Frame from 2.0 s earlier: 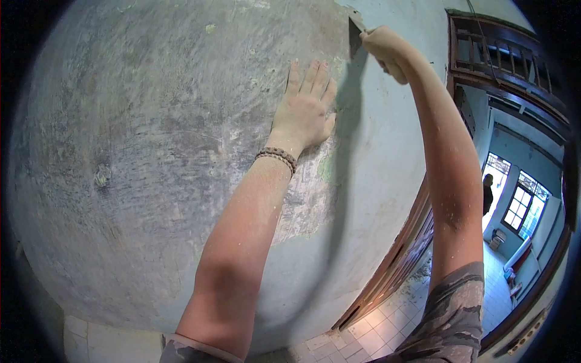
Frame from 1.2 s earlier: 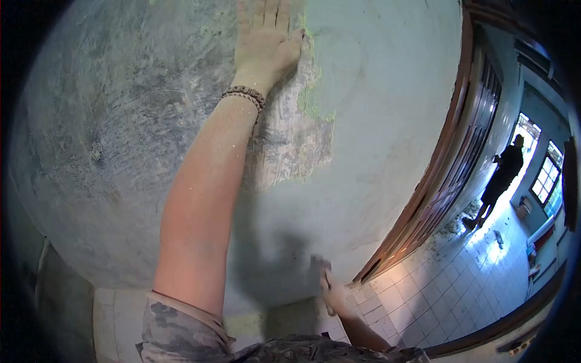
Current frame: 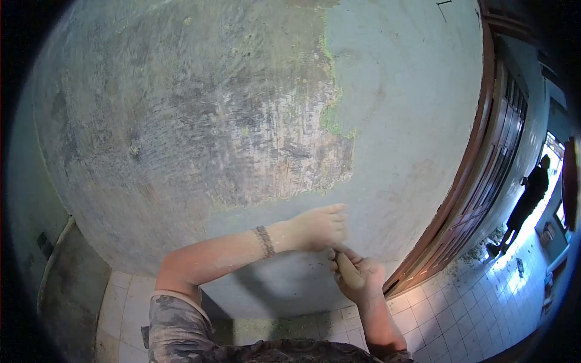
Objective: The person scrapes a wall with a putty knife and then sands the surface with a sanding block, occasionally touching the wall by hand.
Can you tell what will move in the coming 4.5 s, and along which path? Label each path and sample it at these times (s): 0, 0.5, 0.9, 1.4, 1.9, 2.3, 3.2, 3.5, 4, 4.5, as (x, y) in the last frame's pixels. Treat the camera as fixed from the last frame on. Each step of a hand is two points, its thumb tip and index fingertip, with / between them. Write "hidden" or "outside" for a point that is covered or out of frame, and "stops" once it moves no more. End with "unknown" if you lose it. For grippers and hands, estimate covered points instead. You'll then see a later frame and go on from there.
putty knife with wooden handle: (340, 255) (281, 237) (290, 248) (313, 144) (294, 133) (290, 127) (297, 132) (301, 117) (296, 129) (296, 80)
left hand: (332, 243)/(355, 237) (266, 233)/(278, 226) (270, 238)/(274, 233) (263, 119)/(259, 93) (266, 108)/(271, 78) (267, 112)/(273, 82) (279, 113)/(277, 79) (275, 115)/(276, 82) (286, 122)/(283, 87) (283, 125)/(280, 91)
right hand: (342, 258)/(330, 245) (279, 250)/(272, 223) (264, 242)/(272, 215) (315, 129)/(318, 105) (296, 107)/(303, 100) (294, 96)/(300, 103) (307, 93)/(310, 103) (303, 97)/(305, 106) (306, 93)/(305, 100) (294, 59)/(296, 68)

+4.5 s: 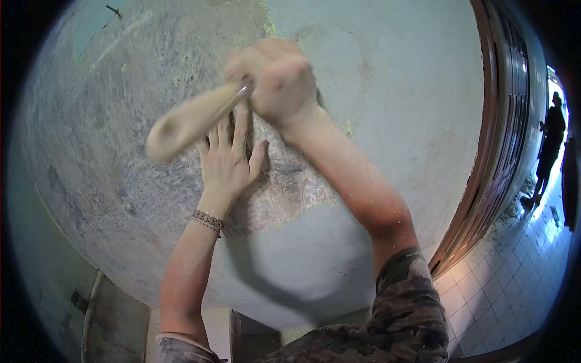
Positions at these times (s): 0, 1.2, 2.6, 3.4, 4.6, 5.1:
putty knife with wooden handle: (243, 90) (372, 78) (360, 11) (332, 29) (431, 48) (344, 24)
left hand: (258, 143)/(240, 106) (259, 140)/(237, 103) (293, 131)/(274, 97) (293, 138)/(275, 103) (335, 129)/(328, 93) (285, 116)/(272, 82)
right hand: (231, 67)/(239, 76) (345, 59)/(323, 70) outside outside/(314, 11) (421, 8)/(409, 27) outside

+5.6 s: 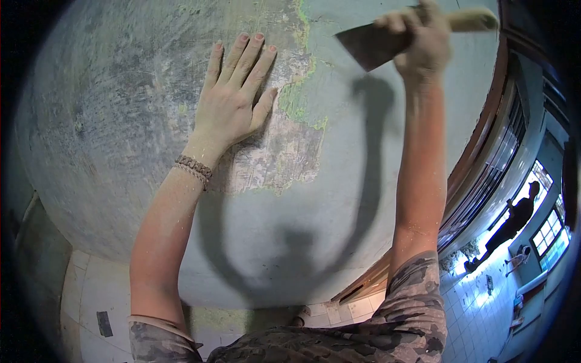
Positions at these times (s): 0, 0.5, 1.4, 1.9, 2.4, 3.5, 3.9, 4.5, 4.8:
putty knife with wooden handle: (410, 31) (417, 39) (416, 63) (417, 104) (357, 206) (339, 199) (338, 204) (338, 210) (334, 219)
right hand: (420, 2)/(418, 15) (432, 9)/(425, 22) (443, 26)/(416, 26) (511, 87)/(453, 78) (361, 221)/(357, 217) (340, 215)/(324, 211) (341, 214)/(326, 206) (339, 222)/(326, 215) (337, 230)/(326, 216)

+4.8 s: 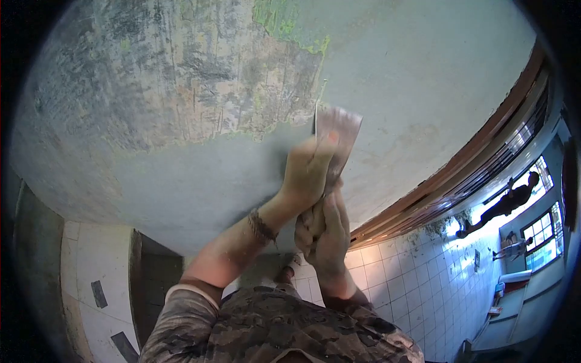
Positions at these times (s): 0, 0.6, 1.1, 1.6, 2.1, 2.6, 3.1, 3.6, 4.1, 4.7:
putty knife with wooden handle: (330, 178) (340, 163) (343, 150) (348, 142) (332, 171) (331, 169) (355, 134) (344, 162) (363, 156) (351, 154)
left hand: (330, 133)/(331, 157) (347, 128)/(342, 127) (363, 123)/(343, 118) (349, 81)/(352, 114) (350, 136)/(335, 139) (343, 133)/(329, 128) (351, 81)/(352, 106) (348, 96)/(346, 123) (356, 84)/(356, 114) (352, 88)/(353, 111)
right hand: (333, 194)/(320, 172) (346, 176)/(324, 167) (343, 161)/(326, 142) (354, 155)/(335, 128) (342, 179)/(323, 159) (339, 176)/(317, 162) (358, 153)/(336, 131) (357, 168)/(332, 151) (379, 163)/(353, 147) (362, 164)/(335, 160)

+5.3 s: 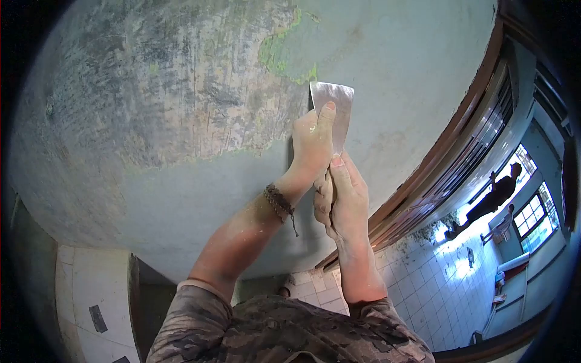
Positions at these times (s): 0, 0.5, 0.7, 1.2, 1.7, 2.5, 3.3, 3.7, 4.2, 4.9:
putty knife with wooden handle: (334, 152) (340, 119) (336, 147) (334, 148) (341, 109) (349, 90) (364, 57) (368, 62) (372, 59) (369, 56)
left hand: (333, 97)/(334, 120) (338, 67)/(336, 94) (334, 99)/(334, 122) (334, 98)/(332, 121) (337, 60)/(335, 86) (338, 43)/(342, 70) (371, 56)/(386, 26) (373, 57)/(377, 22) (382, 56)/(382, 21) (377, 51)/(382, 16)
right hand: (341, 156)/(322, 145) (348, 123)/(327, 119) (339, 154)/(328, 137) (339, 147)/(323, 140) (344, 117)/(325, 115) (353, 99)/(336, 89) (385, 76)/(373, 57) (398, 75)/(381, 56) (394, 73)/(380, 57) (391, 68)/(378, 47)

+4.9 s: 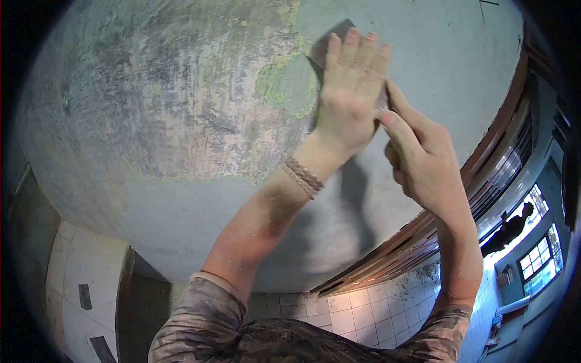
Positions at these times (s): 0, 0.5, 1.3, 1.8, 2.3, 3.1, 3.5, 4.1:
putty knife with wooden handle: (370, 94) (373, 110) (339, 110) (326, 133) (328, 144) (323, 188) (338, 176) (366, 157)
left hand: (382, 88)/(390, 48) (378, 105)/(394, 74) (360, 95)/(369, 86) (348, 121)/(355, 112) (347, 129)/(356, 121) (337, 171)/(354, 158) (352, 153)/(366, 143) (362, 146)/(376, 127)
right hand: (391, 113)/(383, 84) (392, 131)/(382, 111) (344, 120)/(337, 98) (331, 156)/(324, 129) (340, 165)/(332, 138) (331, 209)/(315, 203) (346, 195)/(335, 171) (384, 173)/(374, 155)

